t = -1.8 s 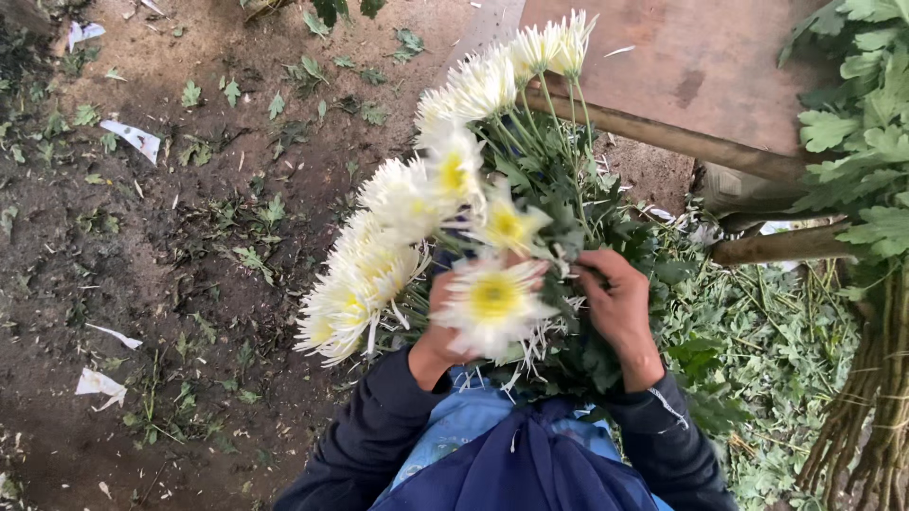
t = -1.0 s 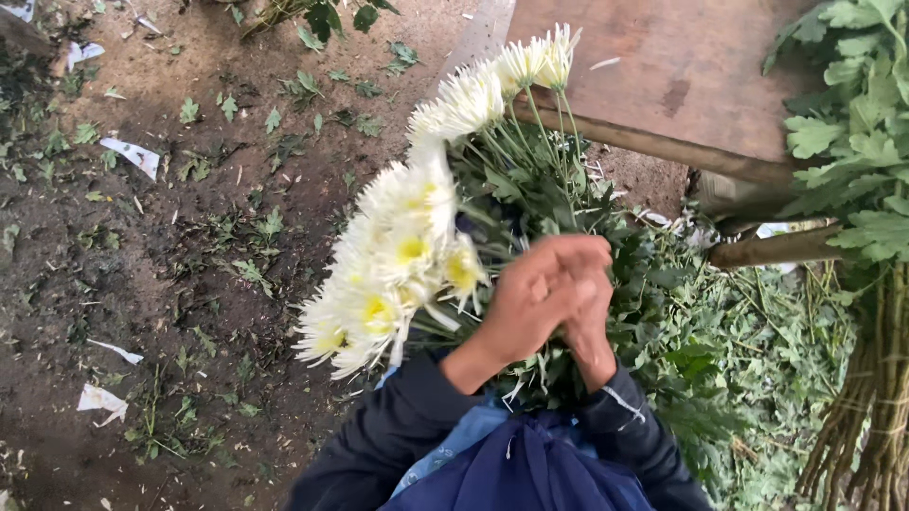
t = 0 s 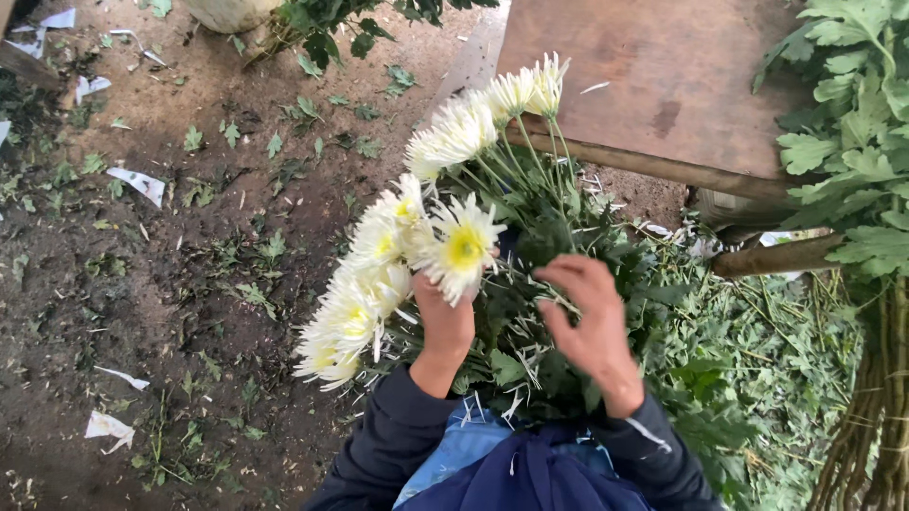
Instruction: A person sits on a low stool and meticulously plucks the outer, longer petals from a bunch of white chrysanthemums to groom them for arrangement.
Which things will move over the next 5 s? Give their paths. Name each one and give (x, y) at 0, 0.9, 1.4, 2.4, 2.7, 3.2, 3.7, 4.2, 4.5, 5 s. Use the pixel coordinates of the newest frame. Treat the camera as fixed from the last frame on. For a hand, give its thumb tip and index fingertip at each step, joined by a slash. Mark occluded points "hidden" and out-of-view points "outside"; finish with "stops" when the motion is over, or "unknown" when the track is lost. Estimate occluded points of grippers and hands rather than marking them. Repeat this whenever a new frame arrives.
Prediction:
white chrysanthemum stem: (433, 253) (447, 263) stops
left hand: (470, 250)/(472, 234) (479, 259)/(480, 250) (482, 267)/(485, 262) (491, 273)/(486, 270) (480, 260)/(484, 258) (478, 260)/(482, 265) (467, 263)/(472, 282) (476, 258)/(480, 269) (481, 258)/(488, 260) (485, 265)/(481, 248)
right hand: (544, 298)/(538, 276) (518, 311)/(517, 288) (532, 317)/(530, 304) (507, 316)/(521, 328) (516, 340)/(511, 349) (496, 310)/(501, 328) (503, 387)/(490, 385) (495, 346)/(480, 340) (505, 302)/(500, 313) (500, 301)/(499, 311)

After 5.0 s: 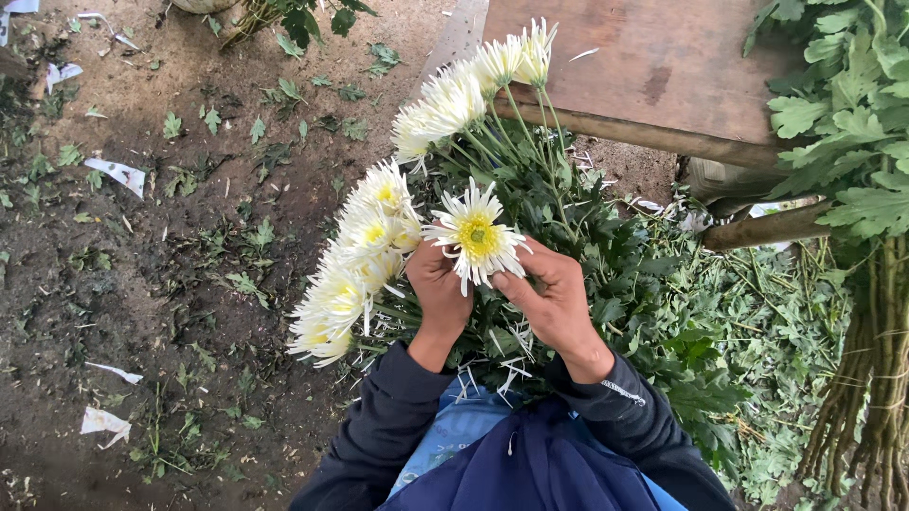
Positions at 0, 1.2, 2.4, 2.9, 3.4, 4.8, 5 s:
white chrysanthemum stem: (443, 241) (445, 246) (450, 252) (448, 249) (449, 253) (452, 261) (453, 260)
left hand: (476, 239)/(472, 222) (475, 236)/(480, 238) (476, 241)/(481, 236) (479, 244)/(473, 241) (487, 264)/(482, 251) (485, 255)/(490, 254) (493, 253)/(487, 251)
right hand: (491, 272)/(492, 283) (519, 281)/(512, 292) (521, 299)/(508, 313) (505, 360)/(482, 364) (481, 368)/(470, 369) (608, 247)/(583, 249) (537, 281)/(542, 266)

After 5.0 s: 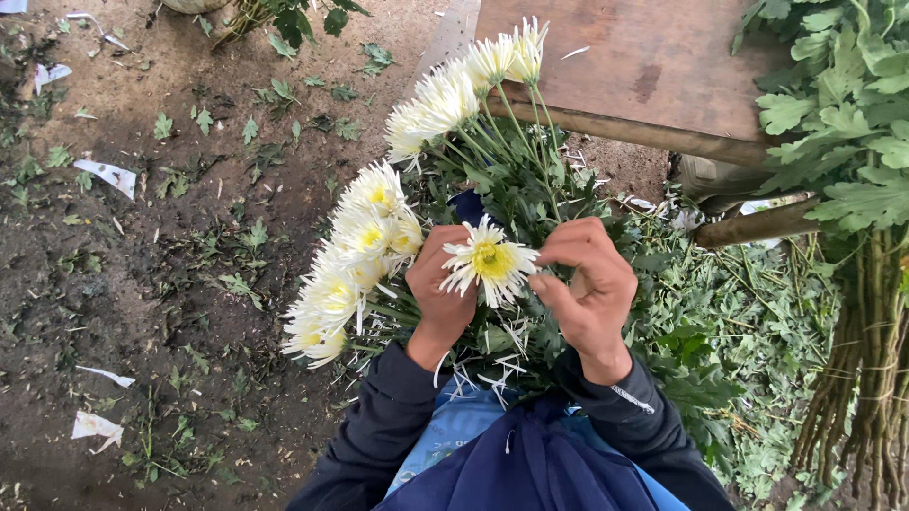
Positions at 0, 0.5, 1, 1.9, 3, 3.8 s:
white chrysanthemum stem: (447, 257) (445, 259) (449, 264) (459, 275) (458, 278) (453, 267)
left hand: (487, 249)/(481, 247) (468, 257)/(476, 243) (501, 261)/(500, 256) (513, 289)/(515, 281) (498, 325)/(522, 279) (498, 268)/(499, 278)
right hand: (531, 276)/(535, 261) (586, 256)/(570, 255) (570, 212)/(551, 221) (537, 215)/(523, 220) (525, 204)/(512, 211) (652, 210)/(624, 218)

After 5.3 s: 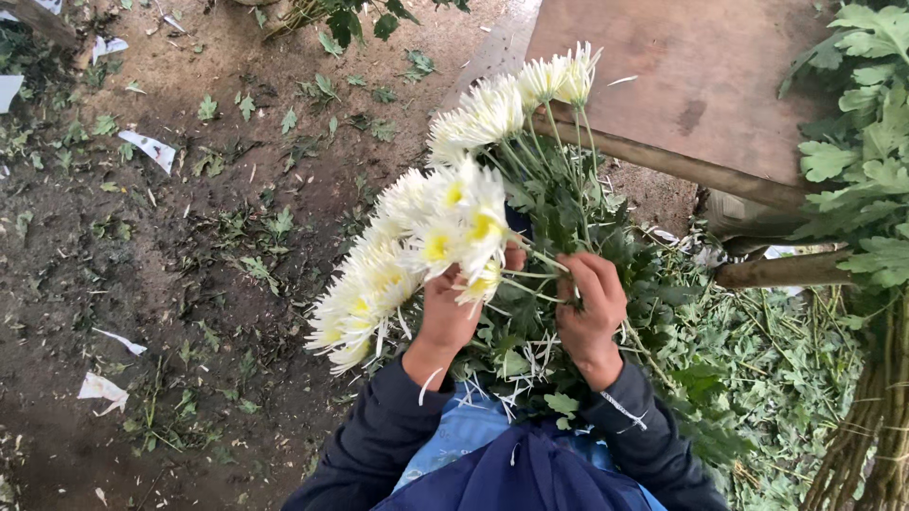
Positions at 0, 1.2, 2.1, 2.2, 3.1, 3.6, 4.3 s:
white chrysanthemum stem: (483, 241) (520, 257) (511, 207) (515, 209) (516, 222) (518, 238) (525, 245)
left hand: (491, 269)/(498, 252) (455, 334)/(445, 299) (487, 271)/(479, 237) (495, 272)/(489, 235) (500, 276)/(506, 263) (494, 289)/(494, 289) (494, 293)/(494, 298)
right hand: (564, 268)/(560, 258) (582, 281)/(587, 266) (555, 236)/(536, 222) (543, 236)/(539, 223) (542, 267)/(547, 256) (607, 279)/(584, 264) (571, 261)/(562, 266)

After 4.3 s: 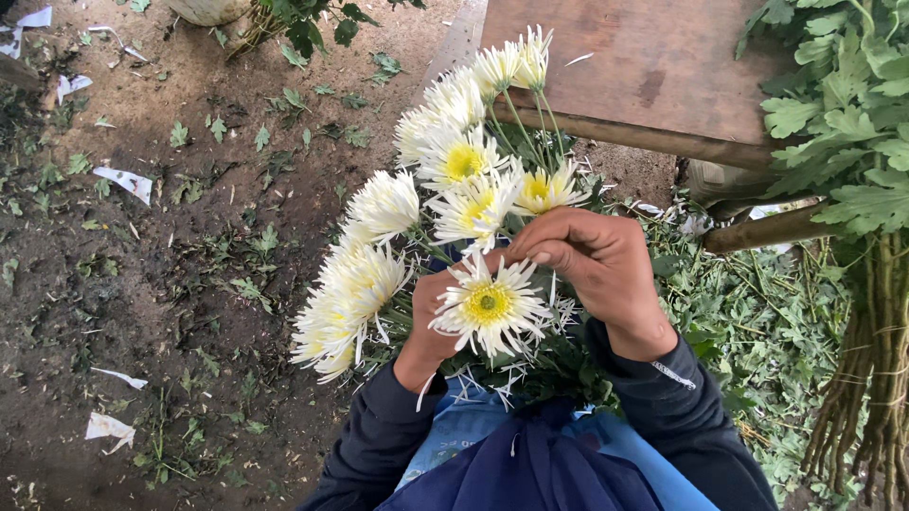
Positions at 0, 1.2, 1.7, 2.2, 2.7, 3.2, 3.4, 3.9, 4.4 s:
white chrysanthemum stem: (491, 237) (485, 219) (481, 224) (483, 221) (494, 237) (493, 242) (494, 239) (498, 248) (499, 245)
left hand: (472, 287)/(473, 293) (477, 273)/(480, 270) (487, 279)/(489, 262) (483, 271)/(475, 238) (497, 305)/(521, 293) (490, 322)/(502, 299) (502, 304)/(534, 293) (504, 324)/(517, 314) (509, 335)/(517, 322)
right hand: (527, 248)/(519, 254) (510, 346)/(501, 338) (491, 300)/(482, 290) (584, 370)/(562, 364) (507, 320)/(489, 293) (513, 274)/(512, 272) (574, 282)/(568, 279) (533, 284)/(515, 278) (551, 247)/(542, 250)

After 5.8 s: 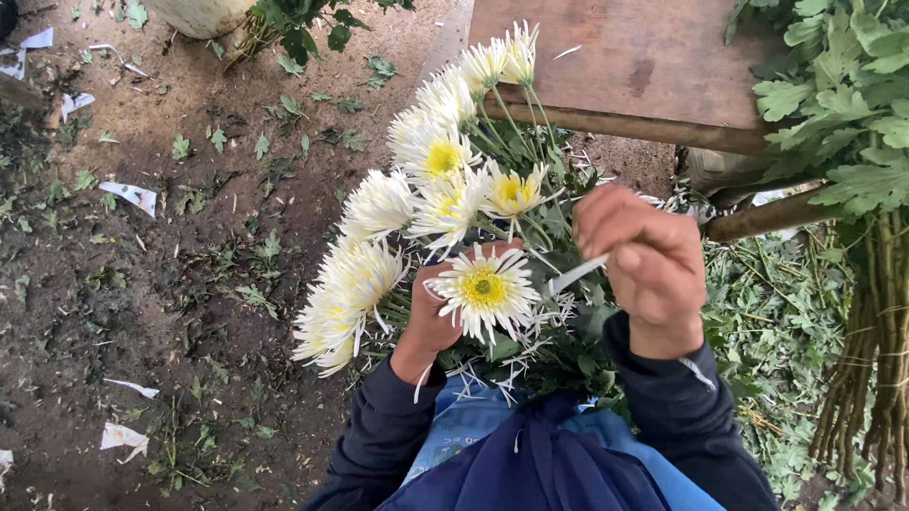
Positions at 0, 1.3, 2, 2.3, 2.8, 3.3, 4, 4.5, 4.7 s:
white chrysanthemum stem: (480, 230) (439, 233) (521, 95) (406, 150) stops
white chrysanthemum stem: (385, 212) (385, 212) (385, 212) (385, 212) (460, 213) (464, 200) (449, 241) (440, 249) (443, 251)
left hand: (485, 276)/(500, 245) (468, 267)/(478, 291) (501, 372)/(506, 349) (494, 382)/(501, 339) (476, 318)/(489, 307) (487, 260)/(484, 244) (463, 246)/(454, 238) (466, 229)/(461, 219) (471, 224)/(468, 213)
right hand: (616, 252)/(590, 258) (547, 397)/(519, 387) (558, 193)/(546, 183) (480, 307)/(464, 279) (548, 288)/(549, 273) (526, 273)/(530, 269) (533, 250)/(533, 240) (503, 251)/(502, 245) (506, 255)/(506, 248)

